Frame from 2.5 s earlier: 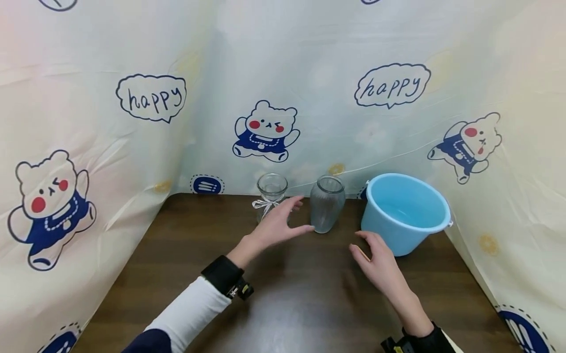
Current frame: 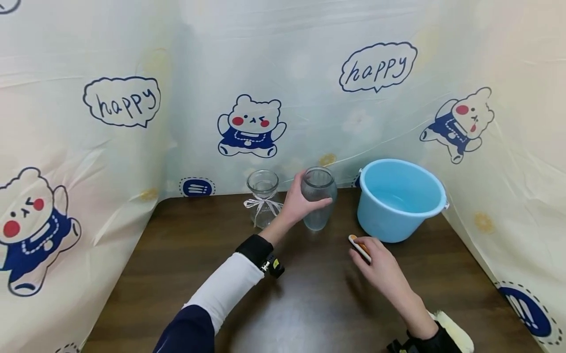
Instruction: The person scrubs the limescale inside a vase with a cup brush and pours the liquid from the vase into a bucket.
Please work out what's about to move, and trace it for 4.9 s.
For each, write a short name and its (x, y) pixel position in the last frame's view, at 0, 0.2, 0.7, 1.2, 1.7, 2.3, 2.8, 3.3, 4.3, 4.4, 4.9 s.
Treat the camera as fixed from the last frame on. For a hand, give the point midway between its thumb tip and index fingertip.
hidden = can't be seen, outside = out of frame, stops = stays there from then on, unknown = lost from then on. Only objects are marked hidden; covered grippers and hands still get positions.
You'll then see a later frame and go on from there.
ribbed grey glass vase: (318, 198) (315, 202) (292, 227) (290, 248) (294, 253) stops
white and orange cup brush: (363, 250) (363, 250) (363, 250) (363, 250) (363, 250) (363, 250) (363, 250) (363, 250) (363, 250) (363, 250) (352, 265)
left hand: (310, 184) (307, 188) (286, 214) (286, 236) (288, 245) (286, 245) (285, 245) (285, 244) (245, 236) (242, 239) (234, 244)
right hand: (345, 247) (344, 248) (338, 250) (337, 253) (339, 253) (341, 253) (344, 251) (346, 254) (362, 262) (365, 266) (367, 268)

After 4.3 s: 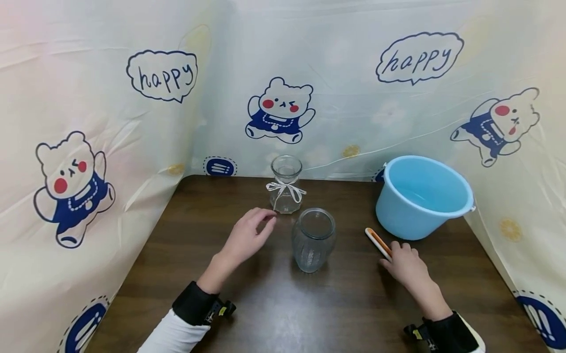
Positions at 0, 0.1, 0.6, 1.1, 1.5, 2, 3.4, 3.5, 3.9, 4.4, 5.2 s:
white and orange cup brush: (385, 250) (385, 250) (385, 253) (380, 240) (376, 220) (402, 171) (348, 200) (349, 202) (346, 209) stops
left hand: (268, 218) (265, 221) (256, 226) (256, 231) (256, 235) (255, 236) (255, 237) (255, 237) (255, 238) (255, 238) (253, 233)
right hand: (379, 255) (382, 260) (384, 262) (366, 242) (359, 215) (384, 171) (326, 196) (325, 199) (323, 209) (324, 210) (325, 198)

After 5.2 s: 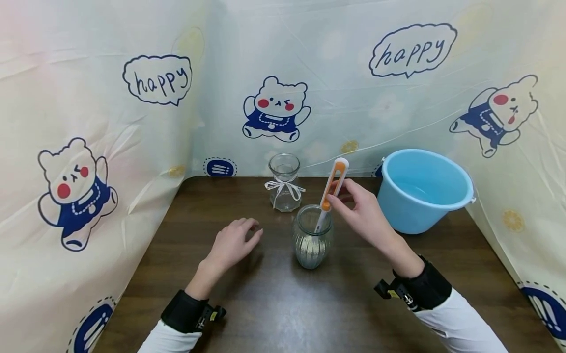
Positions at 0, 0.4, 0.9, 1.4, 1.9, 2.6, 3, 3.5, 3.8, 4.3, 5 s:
white and orange cup brush: (326, 206) (324, 206) (318, 210) (313, 211) (310, 213) (319, 211) (316, 215) (324, 205) (318, 220) (317, 220) (319, 214)
left hand: (252, 231) (254, 218) (283, 220) (296, 220) (305, 224) stops
right hand: (319, 194) (317, 192) (312, 194) (303, 189) (293, 183) (310, 179) (305, 187) (325, 186) (313, 203) (315, 200) (316, 188)

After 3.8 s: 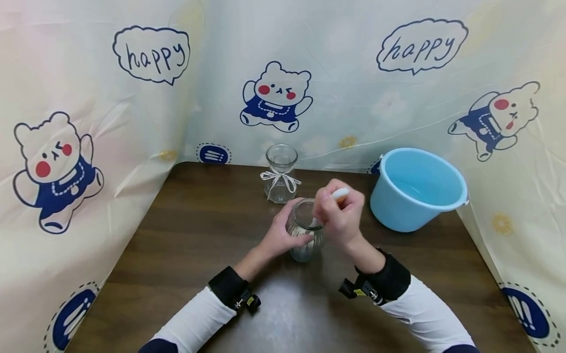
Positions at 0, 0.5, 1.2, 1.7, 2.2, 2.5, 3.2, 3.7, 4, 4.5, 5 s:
white and orange cup brush: (321, 217) (319, 216) (322, 210) (317, 213) (322, 204) (336, 186) (334, 186) (334, 189) (330, 203) (338, 197) (345, 191)
right hand: (316, 198) (318, 196) (321, 183) (307, 183) (314, 163) (329, 144) (315, 147) (314, 154) (317, 171) (333, 172) (345, 170)

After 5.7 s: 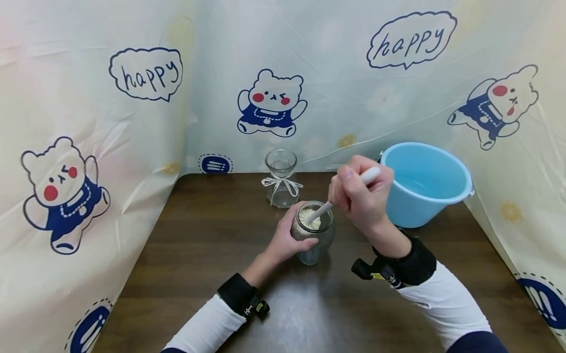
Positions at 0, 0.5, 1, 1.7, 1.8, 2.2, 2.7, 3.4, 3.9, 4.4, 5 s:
white and orange cup brush: (335, 201) (344, 193) (355, 183) (342, 184) (334, 193) (349, 179) (349, 180) (335, 192) (344, 192) (343, 194) (319, 215)
right hand: (339, 181) (355, 170) (375, 150) (352, 145) (337, 152) (358, 139) (357, 137) (326, 155) (342, 160) (346, 168) (310, 193)

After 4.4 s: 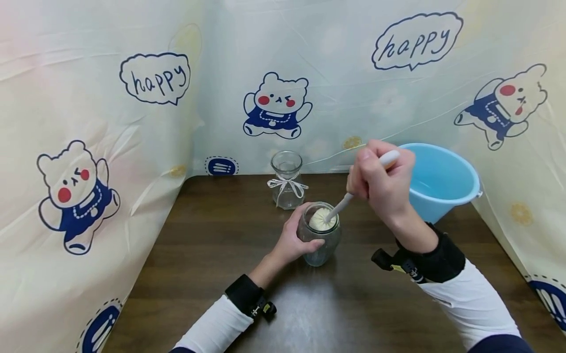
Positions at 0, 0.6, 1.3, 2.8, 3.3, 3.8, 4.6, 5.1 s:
white and orange cup brush: (349, 195) (325, 215) (331, 209) (336, 207) (335, 210) (331, 215) (338, 204) (333, 210)
right hand: (352, 169) (316, 194) (322, 179) (332, 181) (334, 186) (327, 190) (341, 176) (335, 177)

